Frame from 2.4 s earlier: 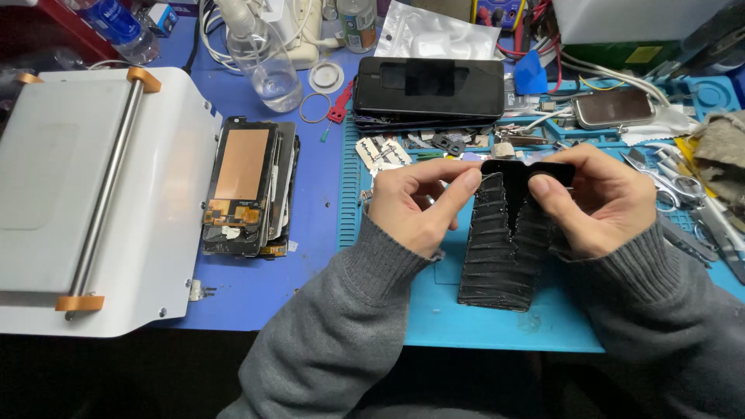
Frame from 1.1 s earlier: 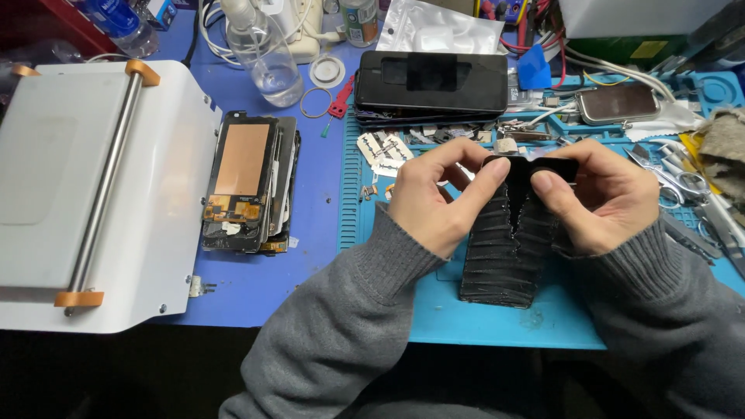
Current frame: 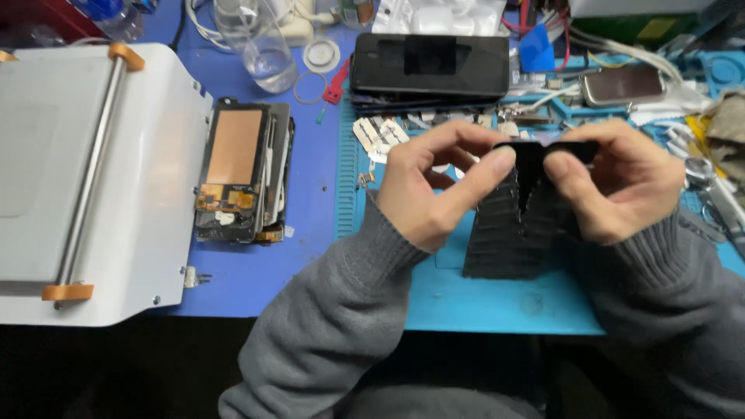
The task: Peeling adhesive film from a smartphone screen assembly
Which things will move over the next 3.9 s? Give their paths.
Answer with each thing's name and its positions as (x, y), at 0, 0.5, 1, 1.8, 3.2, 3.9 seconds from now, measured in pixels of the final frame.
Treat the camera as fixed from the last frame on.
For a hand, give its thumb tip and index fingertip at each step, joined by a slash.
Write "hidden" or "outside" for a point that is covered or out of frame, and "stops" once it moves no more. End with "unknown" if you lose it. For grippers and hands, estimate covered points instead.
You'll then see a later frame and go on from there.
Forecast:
left hand: (508, 158)/(506, 153) (500, 173)/(482, 174) (503, 170)/(501, 167) (517, 174)/(511, 144) (514, 144)/(498, 164) (491, 138)/(485, 159)

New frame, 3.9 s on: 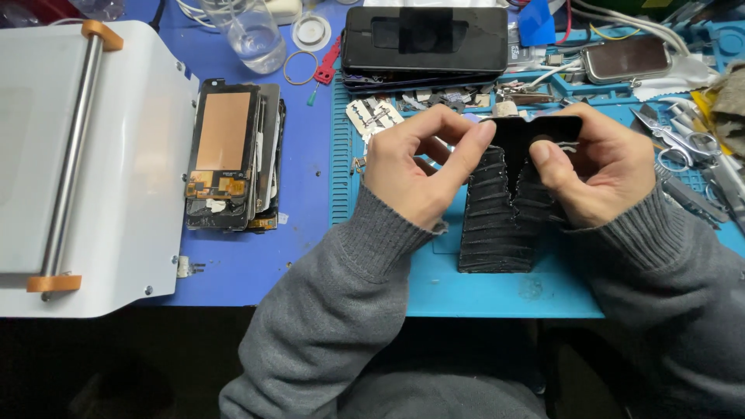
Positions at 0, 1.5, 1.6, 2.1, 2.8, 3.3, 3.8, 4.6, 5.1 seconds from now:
left hand: (487, 128)/(480, 150) (478, 146)/(483, 147) (474, 152)/(487, 144) (474, 146)/(476, 142) (481, 148)/(474, 149) (482, 162)/(488, 142) (472, 160)/(488, 130) (474, 163)/(489, 128) (488, 148)/(482, 145)
right hand: (538, 143)/(534, 132) (537, 145)/(536, 133) (540, 144)/(539, 135) (559, 139)/(537, 123) (491, 156)/(518, 121) (499, 140)/(522, 120) (509, 139)/(523, 119) (501, 137)/(520, 117) (505, 164)/(522, 116)

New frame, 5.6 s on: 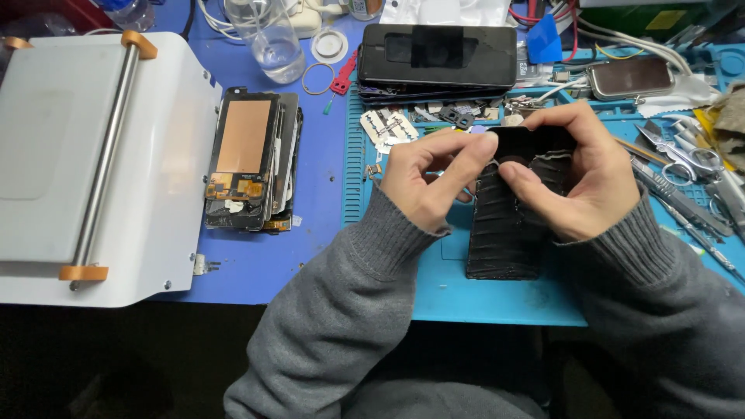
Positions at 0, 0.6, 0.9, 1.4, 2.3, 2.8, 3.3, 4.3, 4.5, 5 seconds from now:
left hand: (490, 147)/(500, 152) (488, 161)/(497, 153) (489, 156)/(495, 146) (495, 142)/(488, 162) (492, 157)/(493, 157) (492, 147)/(495, 158) (494, 173)/(505, 153) (492, 155)/(498, 151) (484, 172)/(502, 142) (490, 159)/(498, 143)
right hand: (508, 164)/(527, 125) (503, 160)/(529, 129) (509, 171)/(530, 127) (505, 166)/(529, 127) (507, 179)/(532, 124) (506, 169)/(528, 123) (507, 160)/(531, 126) (500, 181)/(528, 124) (513, 162)/(529, 125) (508, 177)/(526, 123)

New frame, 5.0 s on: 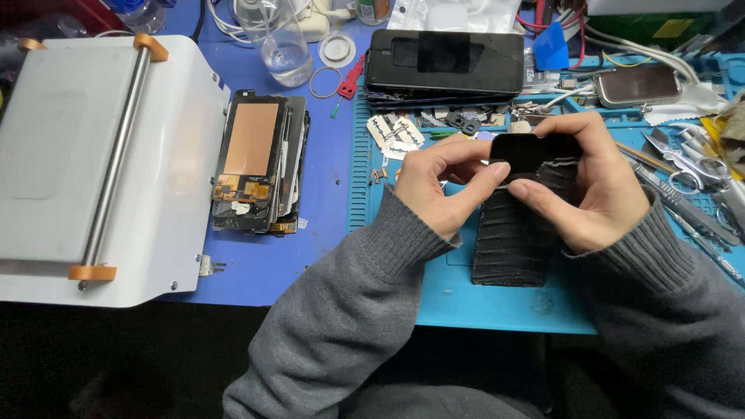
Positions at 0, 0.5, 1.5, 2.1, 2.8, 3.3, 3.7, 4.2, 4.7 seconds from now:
left hand: (501, 168)/(508, 152) (501, 159)/(504, 169) (491, 178)/(506, 151) (495, 179)/(509, 150) (497, 173)/(492, 170) (491, 153)/(484, 178) (498, 192)/(487, 179) (512, 185)/(510, 171) (521, 177)/(517, 178)
right hand: (518, 186)/(537, 133) (522, 177)/(537, 129) (523, 178)/(541, 131) (518, 182)/(543, 134) (511, 188)/(546, 132) (508, 183)/(544, 133) (541, 166)/(547, 133) (560, 156)/(562, 134) (574, 162)/(555, 133)

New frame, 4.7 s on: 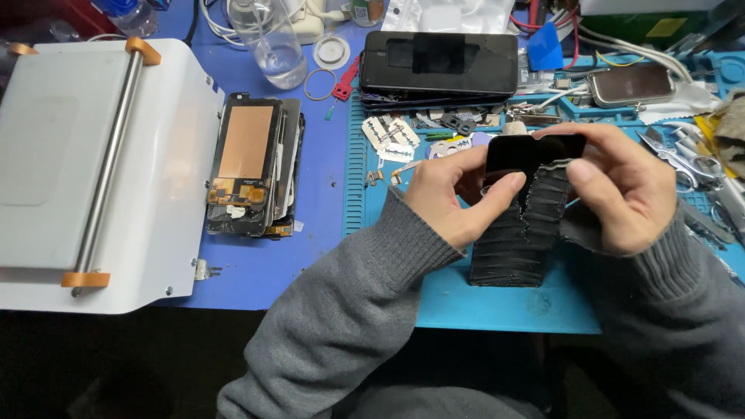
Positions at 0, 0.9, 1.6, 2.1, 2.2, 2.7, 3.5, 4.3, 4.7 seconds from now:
left hand: (516, 177)/(512, 178) (520, 181)/(503, 193) (522, 183)/(513, 189) (523, 181)/(506, 193) (523, 181)/(509, 190) (524, 183)/(501, 196) (525, 185)/(508, 194) stops
right hand: (569, 161)/(550, 133) (546, 166)/(539, 146) (557, 176)/(549, 161) (562, 156)/(560, 173) (564, 165)/(558, 165) (567, 156)/(561, 176) (581, 171)/(562, 176) (590, 167)/(574, 186) (565, 180)/(557, 176)

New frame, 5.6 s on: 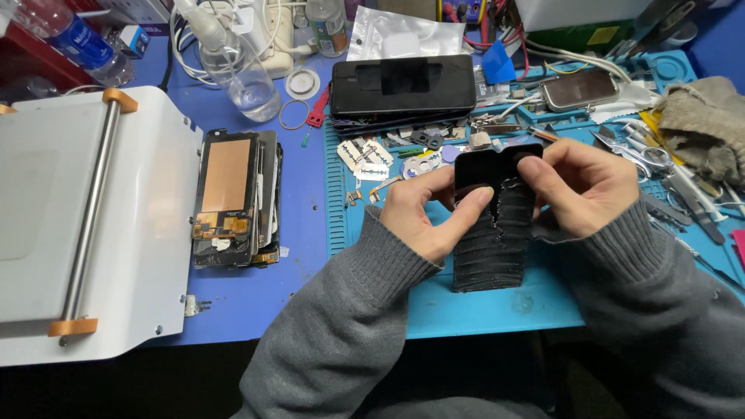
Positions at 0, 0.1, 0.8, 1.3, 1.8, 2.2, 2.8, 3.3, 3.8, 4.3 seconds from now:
right hand: (529, 162)/(529, 176) (529, 165)/(530, 185) (535, 171)/(533, 190) (537, 163)/(530, 171) (552, 169)/(528, 142) (526, 183)/(517, 187) (519, 182)/(507, 160) (510, 180)/(509, 170) (504, 180)/(498, 161) (518, 180)/(504, 159)

